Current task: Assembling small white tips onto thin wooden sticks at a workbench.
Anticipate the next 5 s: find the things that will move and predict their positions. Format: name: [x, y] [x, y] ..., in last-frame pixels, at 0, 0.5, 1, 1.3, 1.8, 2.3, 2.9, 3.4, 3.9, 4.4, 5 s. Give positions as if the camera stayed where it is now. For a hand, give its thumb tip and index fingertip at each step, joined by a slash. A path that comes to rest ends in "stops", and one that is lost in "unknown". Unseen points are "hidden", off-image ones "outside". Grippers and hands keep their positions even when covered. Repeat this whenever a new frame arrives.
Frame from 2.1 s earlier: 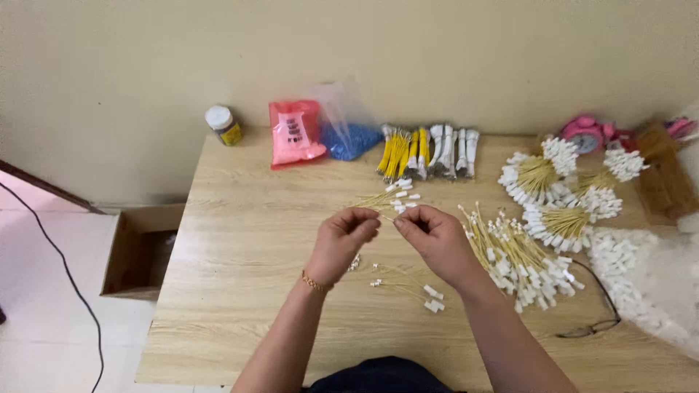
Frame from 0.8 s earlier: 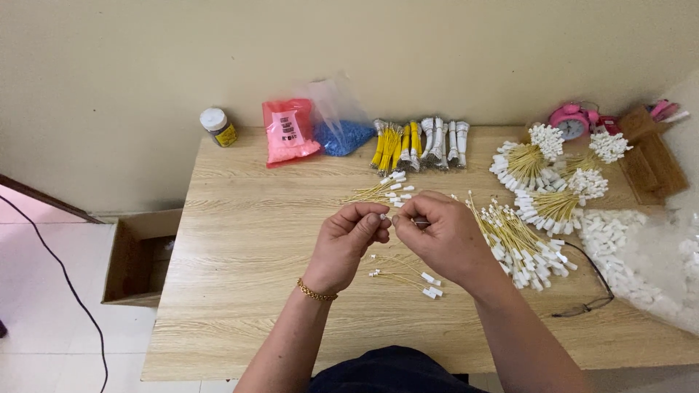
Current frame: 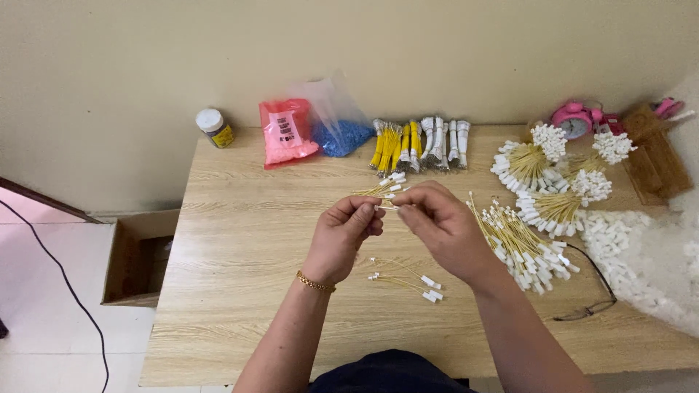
thin yellow stick with white end: [398, 207] [394, 211] [398, 215] [399, 215] [398, 215] [408, 267] stops
thin yellow stick with white end: hidden hidden hidden hidden hidden hidden hidden [385, 194] [389, 204] [393, 215] [404, 233]
thin yellow stick with white end: hidden hidden hidden hidden hidden hidden hidden [382, 199] [384, 210] [339, 295] [339, 295]
small white tip: [377, 207] [377, 209] [384, 211] [383, 214] [387, 214] [385, 254] hidden hidden hidden hidden hidden
left hand: [371, 206]/[379, 202] [369, 208]/[374, 202] [374, 211]/[380, 205] [375, 211]/[380, 205] [379, 215]/[383, 209] [362, 207]/[358, 203] [374, 203]/[372, 202] [377, 193]/[377, 192] [387, 203]/[393, 201] [362, 217]/[365, 217] [364, 256]/[362, 248]
right hand: [402, 208]/[396, 203] [392, 217]/[394, 217] [395, 215]/[401, 222] [397, 217]/[404, 224] [390, 217]/[398, 223] [387, 266]/[392, 262] [390, 255]/[392, 252] [402, 186]/[400, 181] [400, 206]/[395, 190] [434, 205]/[438, 179] [394, 235]/[394, 236]

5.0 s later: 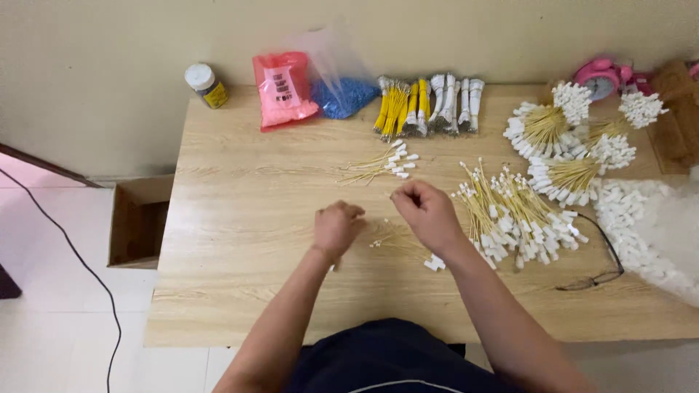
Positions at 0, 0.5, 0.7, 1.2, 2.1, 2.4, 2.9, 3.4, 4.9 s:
thin yellow stick with white end: [406, 198] [408, 196] [409, 179] [422, 194] [421, 196] [421, 191] [411, 182] [429, 188] [412, 241]
thin yellow stick with white end: [334, 265] [334, 265] [334, 265] hidden hidden hidden hidden hidden [337, 249]
small white tip: hidden hidden [373, 174] [387, 182] [392, 189] [395, 183] [386, 173] [394, 179] [381, 232]
left hand: [363, 221]/[362, 213] [360, 215]/[358, 216] [371, 177]/[367, 170] [377, 185]/[384, 174] [384, 188]/[390, 180] [388, 183]/[395, 176] [377, 172]/[386, 165] [386, 179]/[391, 172] [341, 255]/[332, 256]
right hand: [395, 199]/[395, 200] [397, 197]/[398, 194] [402, 185]/[403, 178] [405, 196]/[407, 194] [409, 197]/[410, 202] [400, 190]/[402, 191] [410, 190]/[405, 188] [413, 185]/[418, 188] [384, 236]/[387, 231]

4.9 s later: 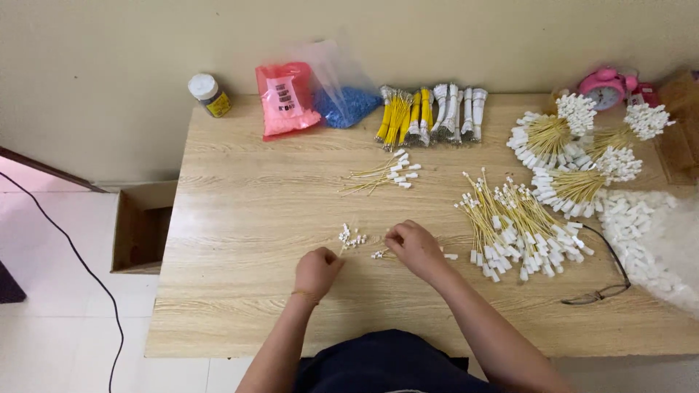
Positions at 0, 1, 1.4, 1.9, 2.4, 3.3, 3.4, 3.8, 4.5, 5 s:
thin yellow stick with white end: [415, 249] [418, 259] [421, 266] hidden hidden hidden hidden hidden hidden hidden
thin yellow stick with white end: [340, 255] [397, 207] [408, 201] [392, 207] [395, 223] [411, 196] [410, 193] [425, 207] [429, 211] [422, 209]
small white tip: hidden hidden hidden hidden hidden [370, 187] [380, 187] [389, 196] [394, 201] [395, 204]
left hand: [343, 261]/[334, 262] [397, 211]/[390, 185] [365, 209]/[369, 206] [383, 215]/[382, 214] [385, 227]/[383, 226] [368, 193]/[368, 184] [378, 188]/[379, 177] [388, 201]/[388, 189] [388, 204]/[391, 193] [392, 208]/[394, 195]
right hand: [386, 243]/[389, 238] [409, 210]/[401, 200] [459, 207]/[449, 197] [391, 207]/[389, 207] [392, 222]/[392, 224] [406, 198]/[407, 193] [403, 199]/[406, 193] [410, 207]/[410, 204] [414, 206]/[413, 207] [408, 209]/[407, 211]

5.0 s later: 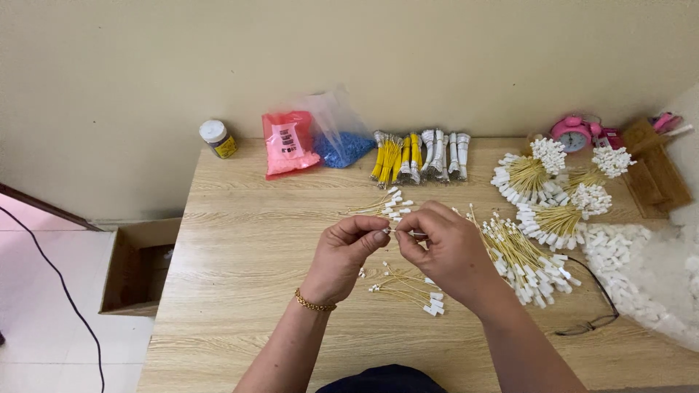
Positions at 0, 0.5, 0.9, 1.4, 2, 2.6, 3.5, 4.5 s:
thin yellow stick with white end: [411, 234] [398, 225] [410, 233] [412, 233] [408, 233] [407, 265] hidden [414, 288]
thin yellow stick with white end: hidden hidden hidden hidden hidden hidden [375, 231] [395, 220]
small white tip: [387, 230] [386, 221] [386, 226] [389, 229] [389, 229] [388, 255] hidden hidden
left hand: [384, 234]/[385, 222] [380, 225]/[383, 216] [381, 229]/[384, 220] [384, 231]/[388, 223] [384, 231]/[386, 224] [385, 245]/[384, 238] [371, 234]/[370, 231] [369, 222]/[372, 224]
right hand: [398, 232]/[397, 234] [398, 233]/[390, 227] [399, 235]/[400, 236] [405, 233]/[408, 238] [396, 227]/[401, 233] [394, 263]/[397, 261] [385, 237]/[386, 229] [420, 211]/[422, 204]

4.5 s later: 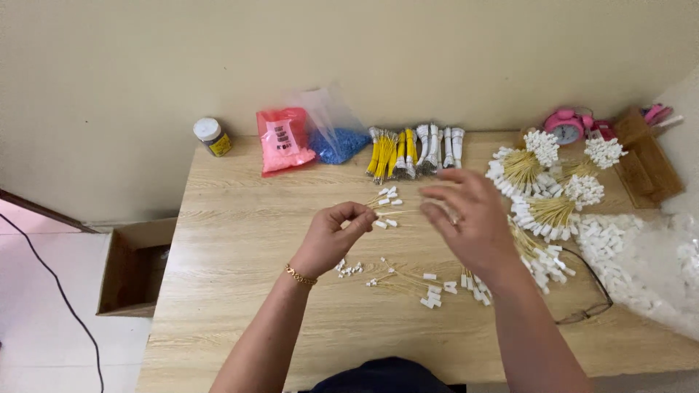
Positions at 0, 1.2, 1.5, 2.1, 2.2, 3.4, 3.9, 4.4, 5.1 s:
thin yellow stick with white end: [398, 213] [404, 223] [407, 220] [420, 218] [421, 218] [409, 222] [415, 224] [417, 222] [415, 261]
small white tip: hidden hidden hidden [384, 212] [384, 210] [389, 216] [387, 214] [390, 217] [389, 252]
left hand: [372, 216]/[375, 217] [344, 250]/[342, 240] [342, 244]/[340, 244] [378, 212]/[382, 204] [378, 211]/[384, 204] [382, 214]/[387, 209] [379, 212]/[385, 209] [381, 216]/[387, 212] [354, 225]/[353, 218]
right hand: [424, 203]/[425, 196] [395, 226]/[395, 225] [397, 221]/[398, 220] [405, 219]/[405, 215] [406, 218]/[407, 215] [400, 217]/[394, 215] [402, 228]/[404, 228] [406, 220]/[408, 224] [398, 259]/[404, 257]

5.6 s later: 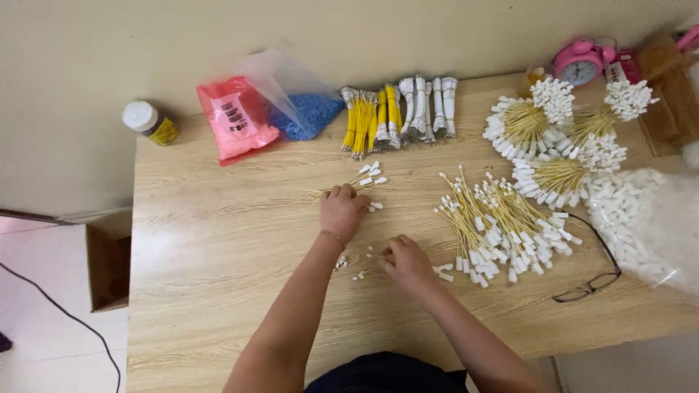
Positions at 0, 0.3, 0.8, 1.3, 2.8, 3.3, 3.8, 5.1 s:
thin yellow stick with white end: hidden [355, 202] [364, 217] [378, 220] [379, 241] [382, 300] [378, 307] [368, 272]
small white tip: hidden hidden hidden hidden [333, 227] [345, 251] [347, 260] [351, 250]
left hand: [364, 209]/[364, 203] [365, 209]/[363, 205] [366, 218]/[367, 210] [325, 232]/[329, 229] [332, 231]/[328, 228] [344, 258]/[342, 244] [345, 268]/[346, 251] [346, 256]/[349, 242]
right hand: [383, 267]/[384, 252] [385, 240]/[389, 235] [374, 218]/[372, 209] [437, 216]/[442, 208] [370, 245]/[370, 239] [366, 294]/[363, 301] [365, 296]/[362, 311] [366, 309]/[357, 306]

